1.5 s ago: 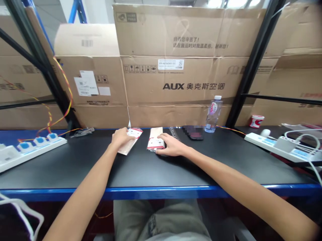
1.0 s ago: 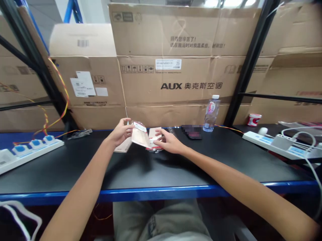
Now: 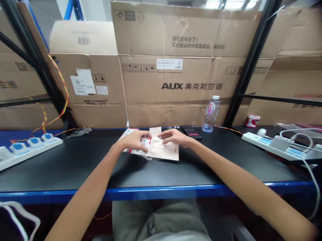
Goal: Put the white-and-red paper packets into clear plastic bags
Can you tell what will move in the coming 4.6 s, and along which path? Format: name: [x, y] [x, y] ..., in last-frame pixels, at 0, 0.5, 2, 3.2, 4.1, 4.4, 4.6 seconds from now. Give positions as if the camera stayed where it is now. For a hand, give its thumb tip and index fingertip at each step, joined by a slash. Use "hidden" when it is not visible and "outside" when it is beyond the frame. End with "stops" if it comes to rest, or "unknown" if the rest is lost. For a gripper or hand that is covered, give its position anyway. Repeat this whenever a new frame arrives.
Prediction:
white-and-red paper packet: [156, 149] [153, 129] [157, 132] [153, 136] [149, 138] stops
white-and-red paper packet: [127, 135] [127, 135] [127, 135] [127, 135] [129, 140] [126, 141] [127, 142]
left hand: [147, 151]/[151, 139] [150, 133]/[147, 133] [151, 131]/[150, 135] [149, 137]/[146, 140] [138, 131]/[136, 133] [132, 136]/[125, 134] [140, 139]/[136, 130]
right hand: [163, 142]/[159, 137] [164, 131]/[165, 117] [164, 142]/[152, 132] [174, 135]/[176, 132] [172, 136]/[176, 136] [167, 136]/[166, 130] [156, 146]/[151, 133]

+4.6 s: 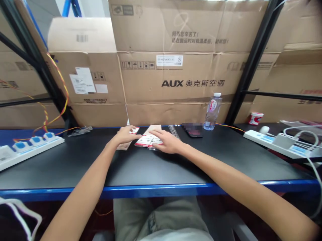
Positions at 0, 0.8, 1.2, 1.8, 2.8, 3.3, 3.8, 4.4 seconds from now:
white-and-red paper packet: [149, 137] [156, 135] [155, 134] [155, 134] [155, 134] [155, 134] [155, 134] hidden
white-and-red paper packet: [126, 141] [123, 138] [125, 139] [132, 133] [154, 133] [159, 133] [158, 155] [149, 125]
left hand: [140, 137]/[136, 129] [154, 144]/[155, 138] [132, 135]/[125, 132] [133, 128]/[129, 123] [148, 131]/[147, 122] [154, 132]/[150, 125] [153, 145]/[154, 144] [144, 126]/[142, 124]
right hand: [155, 144]/[151, 131] [164, 139]/[162, 137] [162, 137]/[161, 135] [161, 135]/[159, 132] [160, 133]/[161, 123] [163, 129]/[164, 124] [162, 146]/[157, 143] [157, 136]/[156, 133]

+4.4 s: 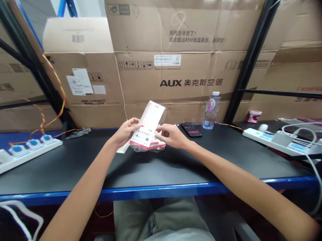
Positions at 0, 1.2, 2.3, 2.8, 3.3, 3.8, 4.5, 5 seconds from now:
white-and-red paper packet: [148, 126] [159, 133] [154, 136] [154, 136] [154, 136] hidden hidden hidden
white-and-red paper packet: [124, 147] [124, 147] [124, 147] [125, 141] [124, 140] [141, 157] hidden hidden
left hand: [143, 126]/[141, 125] [155, 138]/[154, 131] [140, 131]/[137, 132] [132, 140]/[125, 133] [130, 131]/[129, 130] [145, 136]/[148, 138] [144, 127]/[148, 124] [143, 127]/[146, 123]
right hand: [157, 136]/[155, 133] [162, 129]/[166, 132] [176, 131]/[179, 133] [174, 137]/[177, 134] [166, 132]/[165, 129] [154, 146]/[147, 134] [160, 128]/[162, 127] [161, 128]/[158, 126]

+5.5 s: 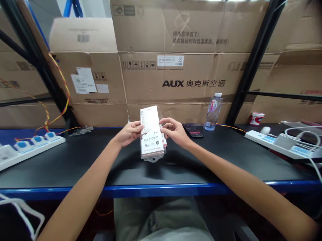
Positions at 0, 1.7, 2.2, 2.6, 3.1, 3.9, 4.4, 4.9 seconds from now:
clear plastic stencil ruler: hidden [176, 134] [175, 134] [174, 133] [174, 133] [173, 133] [169, 136] [169, 136]
left hand: [145, 127]/[149, 124] [149, 134]/[147, 131] [150, 136]/[148, 132] [150, 139]/[149, 132] [150, 139]/[149, 136] [153, 138]/[150, 134] [148, 134]/[146, 128] [140, 135]/[135, 131]
right hand: [161, 130]/[160, 125] [176, 127]/[178, 128] [175, 136]/[175, 133] [174, 136]/[174, 135] [175, 135]/[176, 134] [174, 135]/[174, 133] [167, 130]/[165, 129] unknown

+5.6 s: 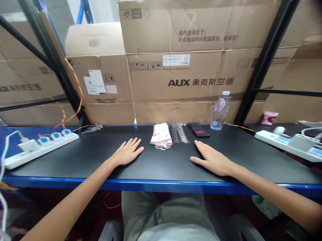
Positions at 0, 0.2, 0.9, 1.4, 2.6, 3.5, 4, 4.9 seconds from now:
white-and-red paper packet: [162, 134] [162, 134] [162, 134] [162, 134] [154, 136] [156, 137] [156, 133] [154, 127]
clear plastic stencil ruler: [175, 133] [175, 133] [175, 133] [175, 133] [178, 154] [175, 135] [181, 146] [181, 143]
left hand: [142, 148]/[140, 139] [138, 163]/[138, 149] [144, 152]/[145, 141] [156, 130]/[153, 133] [157, 137]/[151, 130] [159, 134]/[158, 131] [162, 137]/[154, 127] [157, 129]/[153, 123]
right hand: [193, 159]/[194, 141] [201, 170]/[196, 150] [202, 168]/[194, 149] [178, 135]/[177, 129] [175, 150]/[170, 132] [171, 127]/[173, 123] [170, 141]/[166, 132] [173, 138]/[169, 131]

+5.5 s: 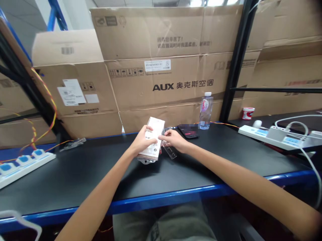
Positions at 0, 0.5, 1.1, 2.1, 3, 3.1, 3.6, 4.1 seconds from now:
white-and-red paper packet: [152, 139] [155, 141] [156, 140] [158, 136] [155, 134] [155, 134] [171, 128] [168, 139]
left hand: [155, 141]/[152, 132] [159, 142]/[155, 133] [166, 146]/[158, 134] [156, 132]/[157, 131] [161, 135]/[156, 129] [161, 135]/[156, 129] [158, 136]/[157, 133] [162, 148]/[161, 143]
right hand: [158, 138]/[166, 135] [159, 135]/[166, 136] [161, 132]/[164, 136] [161, 133]/[159, 129] [162, 129]/[165, 131] [162, 128]/[164, 130] [173, 125]/[174, 120] [172, 136]/[172, 133]

